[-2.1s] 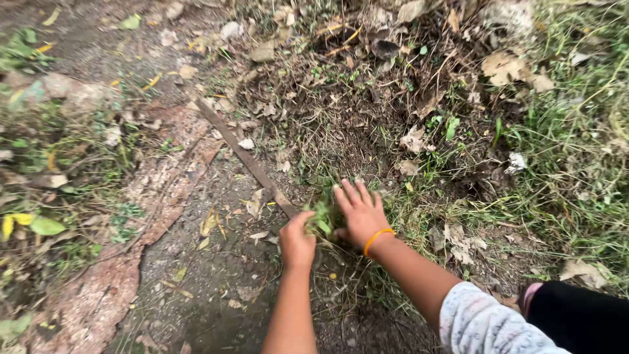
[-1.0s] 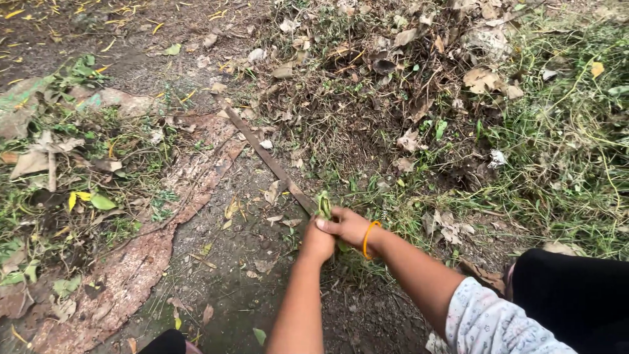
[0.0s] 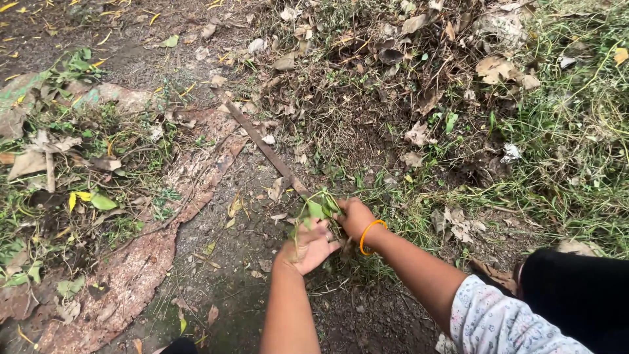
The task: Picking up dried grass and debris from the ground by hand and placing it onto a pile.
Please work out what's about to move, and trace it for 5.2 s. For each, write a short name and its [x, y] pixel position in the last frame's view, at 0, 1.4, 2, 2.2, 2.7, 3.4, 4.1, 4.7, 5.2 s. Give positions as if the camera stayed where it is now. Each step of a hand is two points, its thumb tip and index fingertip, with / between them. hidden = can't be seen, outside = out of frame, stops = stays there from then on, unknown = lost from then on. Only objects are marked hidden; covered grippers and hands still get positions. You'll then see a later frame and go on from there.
bunch of leafy green weeds: [320, 208] [357, 186] [308, 206] [308, 213] [317, 220] [274, 229] [240, 256] [114, 231] [81, 237]
left hand: [324, 230]/[327, 206] [372, 196]/[369, 195] [312, 200]/[314, 198] [308, 208]/[313, 213] [313, 212]/[318, 214] [273, 225]/[280, 224] [237, 255]/[243, 254] [109, 237]/[103, 225] [202, 240]/[182, 234]
right hand: [335, 216]/[334, 203] [365, 197]/[362, 190] [341, 246]/[348, 208] [362, 245]/[361, 237] [425, 208]/[425, 205] [362, 238]/[361, 238] [244, 272]/[243, 257] [118, 238]/[104, 213] [228, 243]/[216, 227]

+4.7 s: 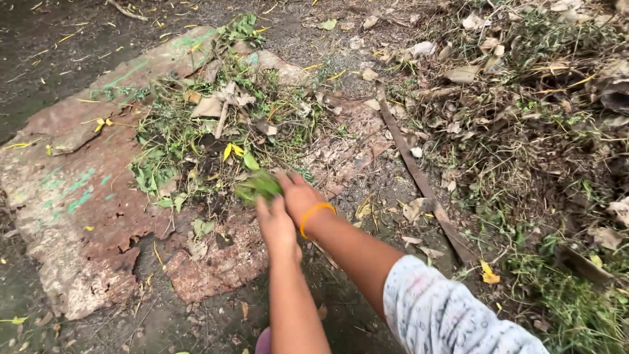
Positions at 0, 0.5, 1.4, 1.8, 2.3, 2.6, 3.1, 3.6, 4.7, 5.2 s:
bunch of leafy green weeds: [258, 186] [238, 184] stops
clump of green grass: hidden hidden [528, 269] [531, 282] [518, 277] [517, 265] [515, 265] [516, 252] [514, 248] [512, 245]
left hand: [279, 196]/[272, 182] [330, 223]/[313, 210] [521, 319]/[511, 271] [496, 302]/[484, 257] [492, 292]/[492, 249] [503, 275]/[507, 243] [482, 258]/[481, 239] [479, 265]/[476, 249] [495, 263]/[490, 236] [479, 244]/[478, 229]
right hand: [280, 198]/[273, 171] [361, 239]/[351, 218] [550, 293]/[539, 278] [555, 285]/[583, 253] [541, 286]/[519, 255] [548, 273]/[532, 250] [516, 258]/[523, 231] [494, 274]/[510, 229] [534, 257]/[520, 238] [535, 250]/[531, 244]

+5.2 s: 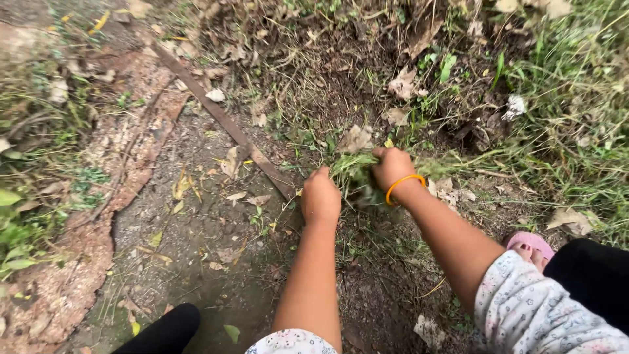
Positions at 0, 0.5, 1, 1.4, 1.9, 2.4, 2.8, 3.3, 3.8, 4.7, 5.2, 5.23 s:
clump of green grass: [352, 172] [307, 179] [328, 201] [310, 207] [327, 206] [358, 205] [345, 213] [289, 210] [273, 224] [54, 179] stops
left hand: [327, 182]/[324, 166] [316, 201]/[315, 188] [300, 220]/[291, 208] [286, 231]/[273, 213] [306, 221]/[296, 212] [327, 222]/[333, 197] [304, 238]/[309, 221] [274, 238]/[264, 227] [265, 232]/[256, 215] [99, 223]/[86, 228] [307, 246]/[284, 222] [316, 248]/[293, 222]
right hand: [375, 166]/[372, 160] [314, 204]/[315, 175] [390, 181]/[385, 178] [435, 189]/[437, 165] [377, 196]/[376, 193] [408, 183]/[410, 180] [425, 178]/[433, 177] [407, 138]/[430, 136] [287, 248]/[255, 221] [136, 183]/[117, 165] [344, 253]/[335, 194] [358, 254]/[349, 195]

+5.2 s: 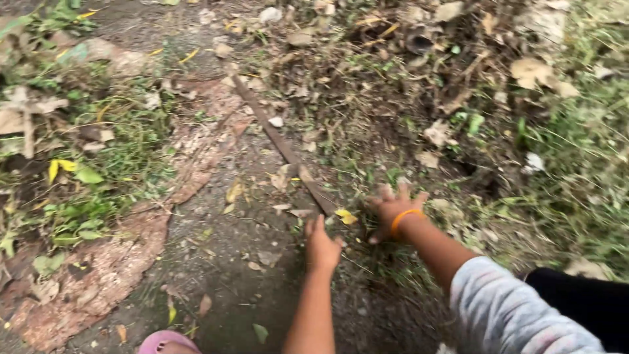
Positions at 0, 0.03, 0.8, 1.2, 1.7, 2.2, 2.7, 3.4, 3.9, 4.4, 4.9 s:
tangle of grass and weeds: [383, 232] [383, 232] [398, 212] [396, 203] [394, 184] [387, 214] [386, 223] [345, 219] [330, 206] [323, 196] [351, 219]
left hand: [338, 238]/[321, 216] [346, 240]/[328, 216] [361, 230]/[343, 200] [346, 215]/[336, 204] [393, 221]/[378, 179] [373, 211]/[373, 188] [369, 220]/[373, 209] [321, 221]/[321, 215] [327, 214]/[314, 206] [305, 210]/[306, 199] [341, 221]/[345, 199]
right hand: [372, 245]/[368, 197] [384, 248]/[379, 200] [417, 202]/[411, 191] [418, 201]/[411, 185] [415, 191]/[405, 167] [398, 207]/[389, 189] [412, 211]/[411, 208] [437, 210]/[444, 210] [349, 232]/[358, 182] [346, 205]/[341, 203] [338, 193]/[335, 197]

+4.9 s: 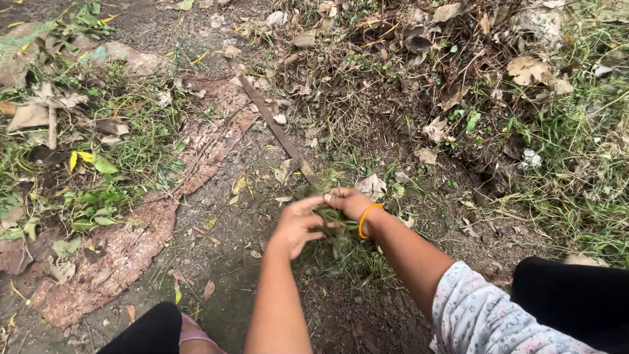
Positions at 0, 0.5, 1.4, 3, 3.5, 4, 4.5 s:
tangle of grass and weeds: [337, 221] [336, 239] [258, 220] [142, 140] [129, 151] stops
left hand: [325, 223]/[331, 201] [333, 228]/[325, 203] [244, 243]/[239, 238] [174, 244]/[164, 247] [198, 227]/[193, 223] [297, 222]/[289, 213] [377, 270]/[365, 231]
right hand: [325, 196]/[323, 200] [320, 200]/[316, 209] [420, 207]/[429, 201] [129, 161]/[145, 143] [216, 198]/[215, 201] [346, 253]/[339, 221] [410, 253]/[420, 205]

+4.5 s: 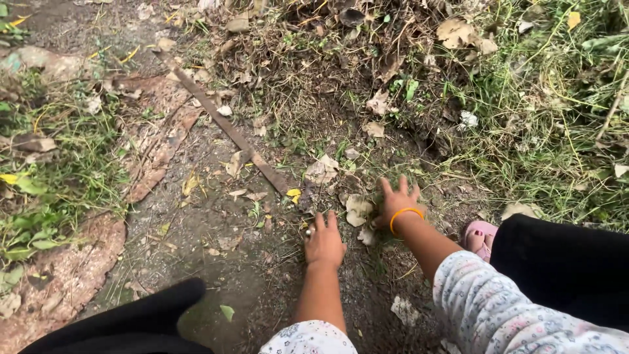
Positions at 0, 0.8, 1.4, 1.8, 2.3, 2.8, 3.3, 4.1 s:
small handful of grass scraps: [364, 216] [316, 185] [331, 190] [341, 208] [327, 201] [286, 218] [244, 224] [245, 210]
left hand: [344, 248]/[329, 211] [330, 210]/[298, 182] [313, 195]/[310, 187] [350, 229]/[327, 199] [317, 216]/[315, 194] [266, 227]/[262, 218] [235, 246]/[225, 238] [231, 232]/[236, 225]
right hand: [373, 226]/[379, 177] [312, 196]/[315, 182] [338, 191]/[338, 172] [361, 241]/[345, 196] [335, 206]/[332, 191] [318, 226]/[311, 204] [352, 165]/[384, 156] [263, 195]/[264, 193]

